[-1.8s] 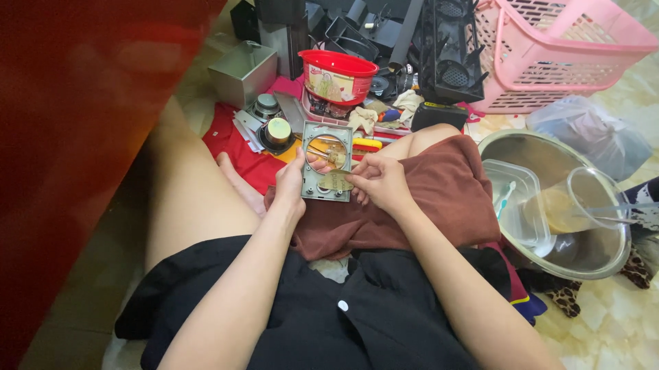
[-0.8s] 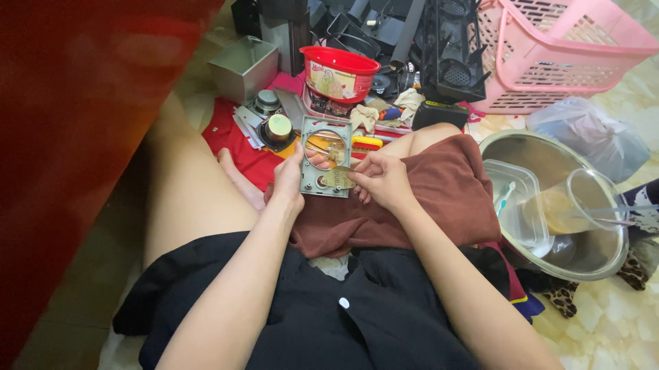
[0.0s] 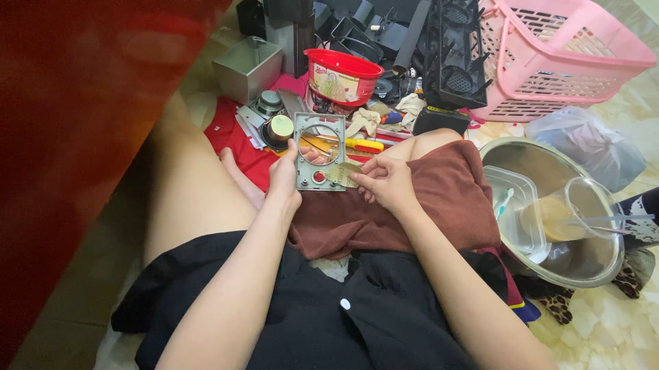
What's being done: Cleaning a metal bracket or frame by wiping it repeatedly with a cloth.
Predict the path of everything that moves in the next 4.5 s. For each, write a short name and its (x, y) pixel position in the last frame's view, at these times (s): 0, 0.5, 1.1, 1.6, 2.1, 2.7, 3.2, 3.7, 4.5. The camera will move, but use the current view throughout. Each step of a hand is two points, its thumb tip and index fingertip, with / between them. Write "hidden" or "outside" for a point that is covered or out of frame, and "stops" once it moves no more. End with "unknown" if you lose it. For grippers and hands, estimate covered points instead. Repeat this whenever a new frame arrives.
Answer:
gray rectangular frame with round holes: (320, 152) (334, 159) (324, 153) (330, 159) (324, 152) (326, 154) (323, 154) (326, 155) (329, 156)
small olive-tan cloth: (344, 173) (356, 181) (358, 179) (355, 183) (356, 173) (351, 176) (357, 170) (355, 173) (364, 158)
left hand: (290, 138)/(306, 149) (305, 140)/(320, 153) (294, 139)/(310, 149) (302, 140)/(316, 152) (294, 138)/(310, 148) (295, 139)/(311, 150) (293, 139)/(310, 150) (296, 139)/(311, 150) (299, 139)/(315, 151)
right hand: (355, 177)/(361, 173) (347, 183)/(352, 178) (349, 181)/(352, 173) (347, 185)/(355, 168) (345, 176)/(353, 168) (346, 185)/(352, 170) (353, 179)/(359, 164) (350, 178)/(356, 165) (366, 159)/(374, 155)

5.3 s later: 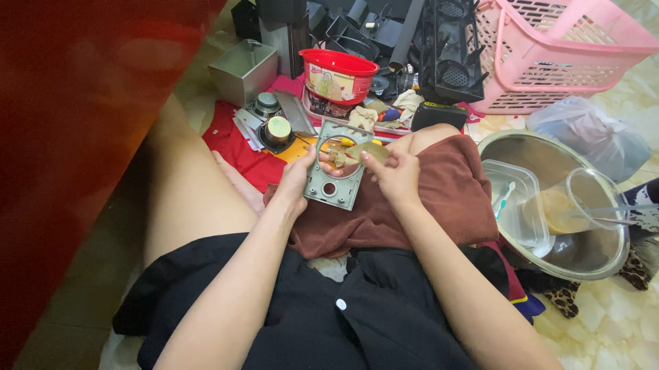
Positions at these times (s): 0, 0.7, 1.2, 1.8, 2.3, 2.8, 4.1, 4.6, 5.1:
gray rectangular frame with round holes: (337, 165) (335, 163) (326, 157) (319, 152) (328, 156) (317, 153) (307, 144) (307, 145) (330, 154)
small olive-tan cloth: (368, 153) (348, 182) (349, 175) (347, 172) (357, 169) (353, 172) (352, 173) (350, 174) (364, 162)
left hand: (312, 143)/(324, 156) (308, 142)/(322, 155) (297, 141)/(312, 152) (289, 140)/(307, 150) (295, 141)/(312, 152) (284, 142)/(301, 150) (274, 137)/(292, 145) (274, 137)/(293, 145) (299, 139)/(314, 151)
right hand: (365, 155)/(375, 155) (343, 191)/(351, 183) (343, 184)/(347, 178) (344, 182)/(347, 174) (354, 167)/(363, 158) (348, 174)/(356, 159) (351, 173)/(357, 173) (346, 174)/(354, 173) (359, 161)/(368, 161)

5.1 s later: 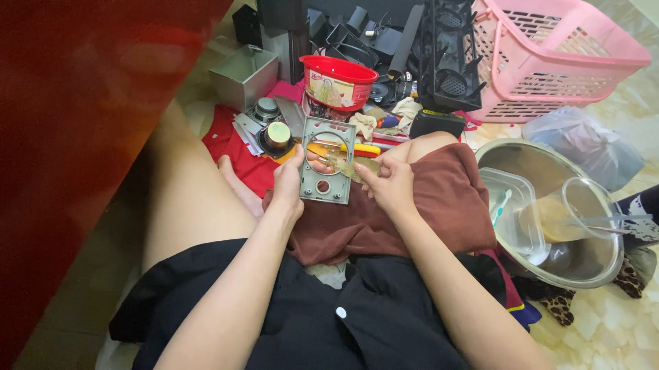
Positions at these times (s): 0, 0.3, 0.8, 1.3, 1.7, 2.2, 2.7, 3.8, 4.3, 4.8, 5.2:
small olive-tan cloth: (361, 169) (352, 179) (350, 176) (347, 179) (348, 180) (355, 176) (350, 181) stops
right hand: (357, 167)/(365, 168) (347, 181)/(353, 176) (344, 183)/(352, 171) (342, 181)/(345, 184) (343, 182)/(346, 186) (351, 179)/(353, 180) (346, 185)/(349, 186) (346, 185)/(348, 178) stops

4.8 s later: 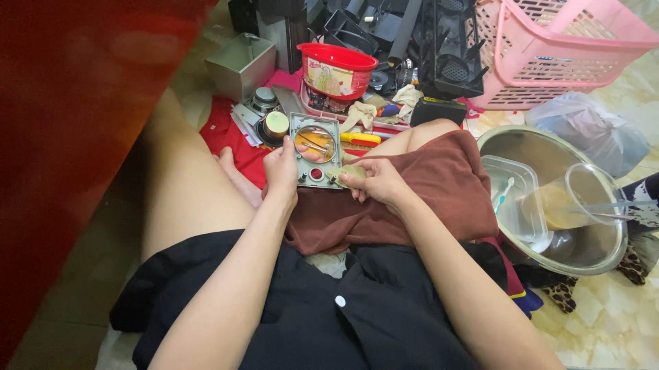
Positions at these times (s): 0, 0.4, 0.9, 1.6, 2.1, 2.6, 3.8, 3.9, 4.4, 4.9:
gray rectangular frame with round holes: (315, 152) (322, 154) (313, 149) (316, 151) (320, 152) (319, 151) (317, 151) (317, 151) (312, 148) (333, 159)
small olive-tan cloth: (348, 173) (346, 173) (350, 172) (348, 172) (349, 167) (351, 165) (351, 165) (351, 165) (358, 158) (371, 146)
left hand: (287, 137)/(304, 146) (293, 137)/(311, 148) (282, 136)/(299, 145) (285, 137)/(302, 147) (289, 136)/(306, 146) (288, 137)/(304, 146) (287, 136)/(304, 146) (289, 135)/(306, 145) (281, 135)/(300, 144) (309, 136)/(322, 150)
right hand: (342, 177)/(344, 172) (341, 177)/(344, 171) (344, 175)/(345, 168) (343, 174)/(346, 168) (347, 172)/(349, 166) (346, 169)/(348, 165) (349, 168)/(350, 168) (348, 168)/(350, 169) (354, 158)/(357, 159) (366, 146)/(372, 147)

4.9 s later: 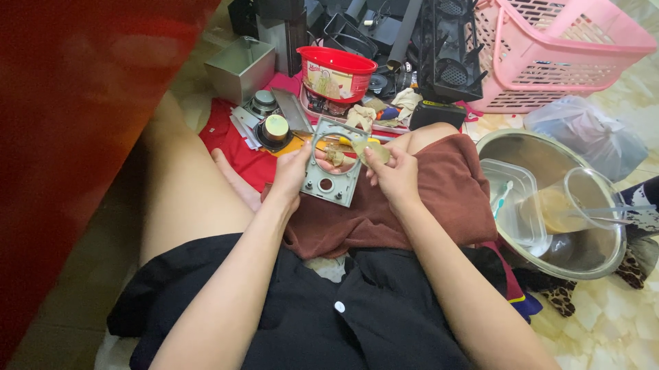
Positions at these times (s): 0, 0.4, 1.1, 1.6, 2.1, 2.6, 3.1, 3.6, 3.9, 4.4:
gray rectangular frame with round holes: (334, 162) (340, 175) (347, 189) (345, 188) (343, 179) (343, 183) (343, 182) (344, 186) (346, 190) (376, 144)
small olive-tan cloth: (372, 150) (384, 149) (382, 151) (380, 150) (379, 145) (374, 149) (374, 149) (373, 148) (372, 148) (420, 139)
left hand: (309, 140)/(323, 154) (326, 145)/(335, 161) (335, 156)/(342, 175) (331, 155)/(340, 174) (326, 150)/(337, 169) (328, 152)/(338, 170) (328, 152)/(337, 170) (330, 156)/(340, 173) (327, 149)/(346, 174) (365, 180)/(352, 149)
right hand: (367, 150)/(373, 150) (375, 145)/(385, 150) (372, 143)/(375, 152) (371, 144)/(373, 140) (376, 142)/(380, 135) (370, 146)/(374, 137) (372, 147)/(375, 137) (369, 147)/(373, 138) (370, 148)/(375, 138) (422, 137)/(420, 140)

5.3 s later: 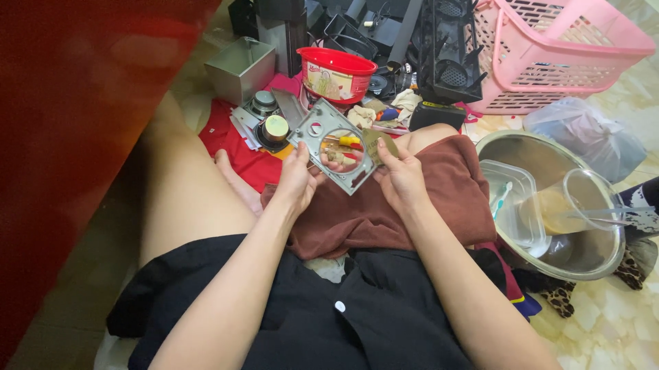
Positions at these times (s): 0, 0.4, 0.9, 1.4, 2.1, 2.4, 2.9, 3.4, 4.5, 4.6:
gray rectangular frame with round holes: (335, 146) (347, 162) (326, 159) (340, 177) (317, 162) (339, 177) (324, 169) (318, 166) (339, 185) (335, 181)
small olive-tan cloth: (380, 145) (373, 144) (363, 156) (363, 151) (353, 163) (361, 156) (351, 167) stops
left hand: (299, 140)/(315, 145) (312, 139)/(326, 146) (288, 144)/(303, 149) (307, 145)/(321, 154) (278, 148)/(291, 154) (306, 145)/(317, 155) (289, 144)/(301, 152) (282, 145)/(295, 153) (310, 151)/(320, 161) (306, 148)/(316, 158)
right hand: (378, 139)/(380, 136) (369, 142)/(372, 134) (360, 154)/(363, 142) (358, 153)/(361, 143) (350, 163)/(351, 153) (355, 155)/(357, 146) (344, 168)/(345, 156) (347, 170)/(349, 161) (350, 161)/(349, 156) (348, 163)/(348, 159)

